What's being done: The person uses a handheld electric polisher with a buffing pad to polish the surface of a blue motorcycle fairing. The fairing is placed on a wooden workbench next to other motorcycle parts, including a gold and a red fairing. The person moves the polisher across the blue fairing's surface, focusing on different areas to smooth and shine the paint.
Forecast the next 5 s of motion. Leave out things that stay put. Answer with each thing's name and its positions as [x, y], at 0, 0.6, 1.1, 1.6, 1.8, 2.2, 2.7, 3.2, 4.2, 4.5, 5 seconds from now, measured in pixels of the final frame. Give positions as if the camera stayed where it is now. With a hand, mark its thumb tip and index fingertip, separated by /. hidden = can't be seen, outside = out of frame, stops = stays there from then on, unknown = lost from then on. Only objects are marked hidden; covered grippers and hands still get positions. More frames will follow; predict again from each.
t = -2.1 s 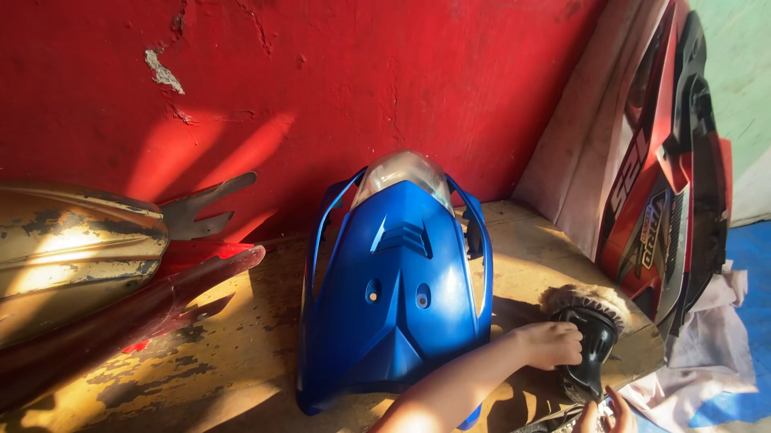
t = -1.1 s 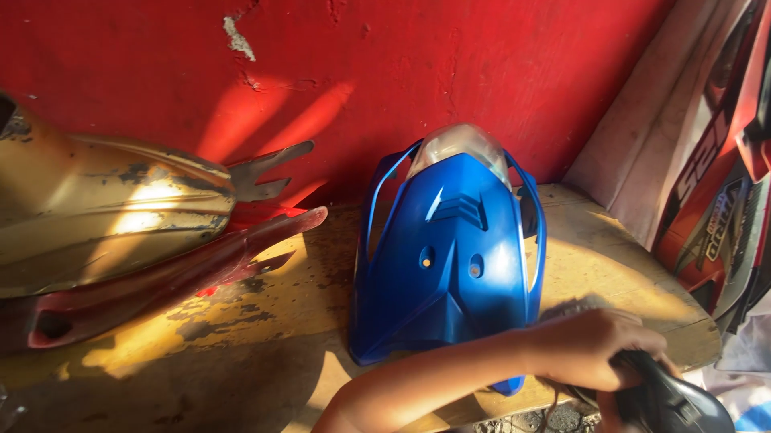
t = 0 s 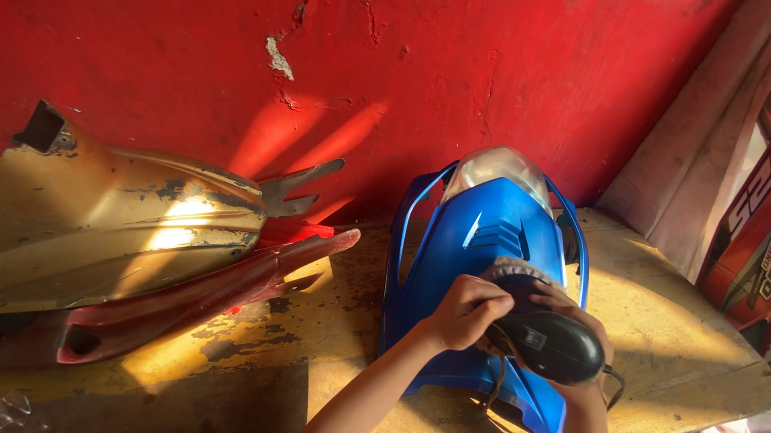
black electric polisher with buffing pad: [535, 325] [542, 324] [535, 325] [520, 320] [486, 310] [471, 293] [459, 285] [464, 276] [450, 264] [425, 262] [410, 264]
left hand: [508, 303]/[489, 319] [505, 296]/[489, 312] [500, 299]/[486, 317] [476, 296]/[469, 314] [437, 289]/[444, 297] [427, 280]/[432, 288] [415, 271]/[425, 278] [426, 257]/[431, 271] [413, 245]/[410, 243] [396, 249]/[383, 245] [384, 252]/[370, 248]
right hand: [510, 348]/[555, 308] [522, 344]/[557, 305] [517, 349]/[553, 311] [505, 342]/[531, 298] [476, 324]/[490, 286] [456, 312]/[470, 271] [442, 307]/[455, 263] [448, 301]/[465, 249] [426, 295]/[447, 241] [408, 282]/[417, 243] [391, 289]/[399, 243]

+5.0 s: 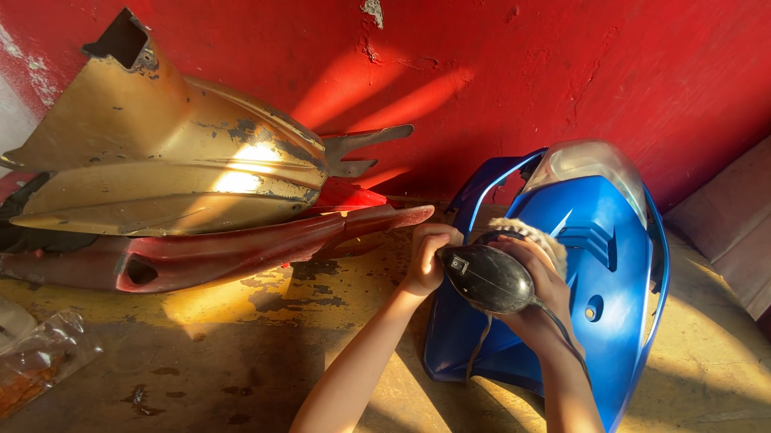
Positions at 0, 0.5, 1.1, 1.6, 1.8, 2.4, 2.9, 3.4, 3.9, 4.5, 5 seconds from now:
black electric polisher with buffing pad: [496, 268] [477, 274] [462, 283] [438, 287] [435, 283] [431, 300] [428, 319] [435, 333] [457, 344] [497, 316] [535, 323]
left hand: [458, 246]/[449, 241] [434, 254]/[425, 250] [413, 263]/[409, 258] [380, 266]/[385, 267] [385, 264]/[390, 262] [379, 282]/[384, 290] [371, 305]/[376, 324] [377, 325]/[382, 342] [400, 335]/[399, 349] [442, 297]/[435, 304] [474, 299]/[480, 297]
right hand: [475, 292]/[500, 246] [454, 302]/[469, 253] [441, 309]/[450, 262] [417, 319]/[424, 266] [418, 310]/[426, 259] [420, 330]/[424, 277] [423, 342]/[420, 295] [431, 361]/[425, 308] [460, 375]/[451, 324] [488, 347]/[501, 295] [527, 345]/[549, 304]

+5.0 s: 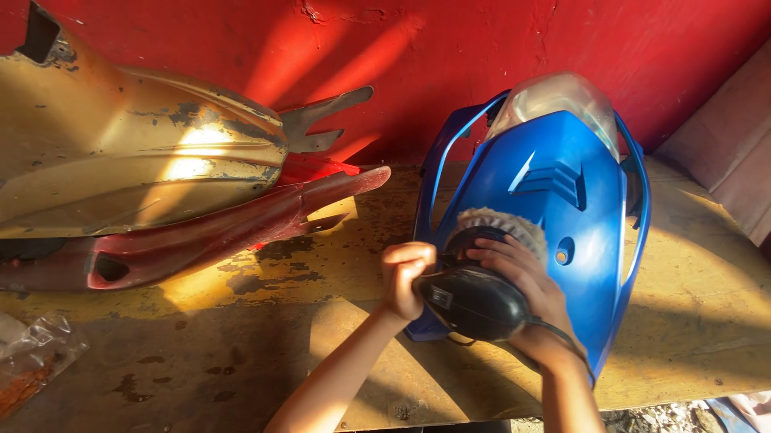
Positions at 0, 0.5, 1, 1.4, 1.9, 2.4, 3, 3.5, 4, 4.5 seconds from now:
black electric polisher with buffing pad: [479, 281] [529, 286] [574, 294] [604, 308] [616, 318] [638, 326] [652, 348] [659, 359] [672, 374] [669, 369]
left hand: [423, 264]/[429, 261] [475, 258]/[479, 264] [523, 262]/[512, 274] [560, 271]/[558, 281] [575, 281]/[568, 295] [612, 291]/[592, 302] [635, 319]/[622, 325] [653, 334]/[629, 343] [664, 350]/[642, 354] [669, 345]/[651, 346]
right hand: [470, 304]/[483, 260] [511, 301]/[544, 264] [548, 309]/[593, 268] [582, 323]/[626, 286] [596, 335]/[639, 301] [609, 333]/[670, 312] [593, 343]/[642, 323] [607, 356]/[662, 339] [611, 372]/[667, 349] [630, 359]/[679, 353]

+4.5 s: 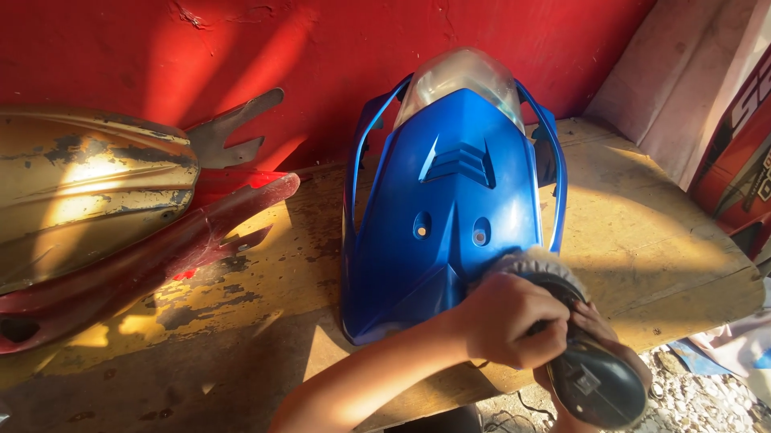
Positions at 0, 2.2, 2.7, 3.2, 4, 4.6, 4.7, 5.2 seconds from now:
black electric polisher with buffing pad: [576, 352] [585, 348] [592, 352] [607, 361] [596, 326] [575, 310] [577, 318] [580, 291]
left hand: [560, 334]/[550, 336] [609, 359]/[610, 361] [614, 352]/[610, 356] [635, 356]/[619, 356] [601, 294]/[602, 299] [566, 274]/[557, 284] [573, 279]/[568, 290] [574, 248]/[570, 257]

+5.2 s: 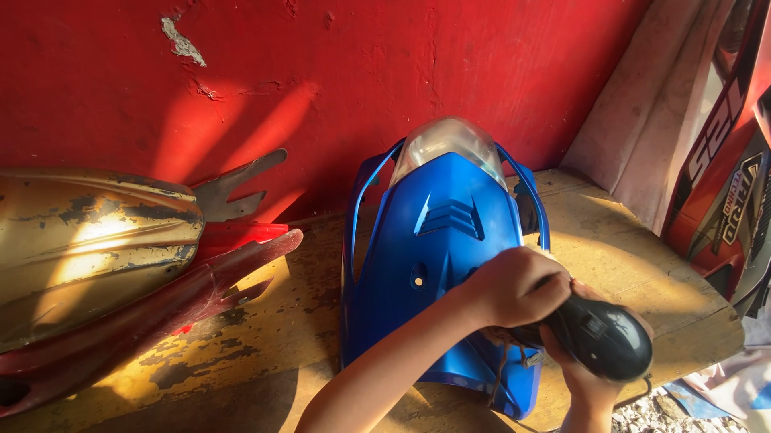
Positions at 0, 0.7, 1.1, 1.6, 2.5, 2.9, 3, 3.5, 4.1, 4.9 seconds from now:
black electric polisher with buffing pad: [573, 324] [563, 322] [536, 308] [516, 308] [434, 277] [429, 268] [422, 268] [403, 255] [382, 254] [348, 252]
left hand: [565, 283]/[562, 291] [545, 275]/[540, 285] [512, 261]/[505, 274] [490, 264]/[482, 277] [400, 234]/[402, 250] [384, 230]/[384, 249] [376, 230]/[374, 249] [353, 224]/[363, 239] [330, 223]/[335, 241] [299, 229]/[314, 230]
right hand: [543, 327]/[605, 305] [527, 323]/[584, 296] [503, 317]/[566, 288] [485, 315]/[542, 284] [420, 295]/[467, 256] [419, 290]/[463, 243] [411, 290]/[450, 245] [397, 280]/[435, 233] [374, 276]/[402, 226] [338, 266]/[351, 226]

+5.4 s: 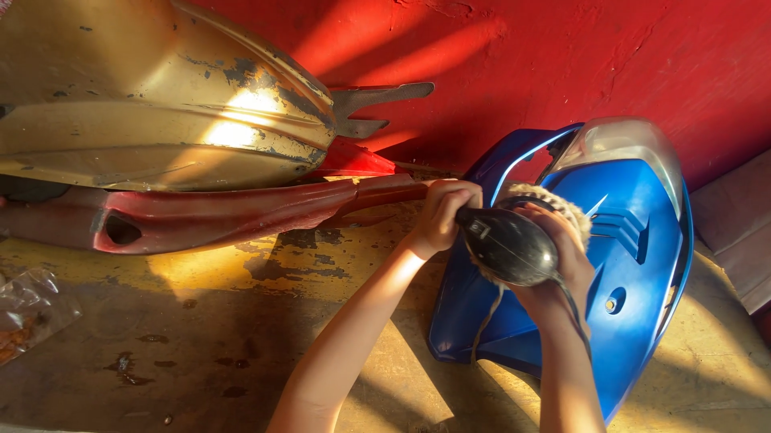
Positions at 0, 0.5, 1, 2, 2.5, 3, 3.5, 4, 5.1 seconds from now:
black electric polisher with buffing pad: [516, 238] [485, 247] [457, 253] [442, 284] [446, 298] [449, 319] [465, 334] [509, 355] [642, 373]
left hand: [477, 203]/[474, 196] [442, 216]/[439, 216] [415, 226]/[409, 223] [405, 262]/[396, 253] [407, 275]/[399, 270] [401, 295]/[400, 296] [401, 308]/[399, 323] [447, 321]/[436, 331] [598, 327]/[584, 335]
right hand: [496, 251]/[533, 215] [467, 257]/[491, 221] [439, 271]/[457, 228] [432, 310]/[440, 261] [443, 320]/[450, 278] [444, 343]/[450, 299] [458, 359]/[462, 315] [500, 370]/[514, 339] [605, 393]/[673, 354]

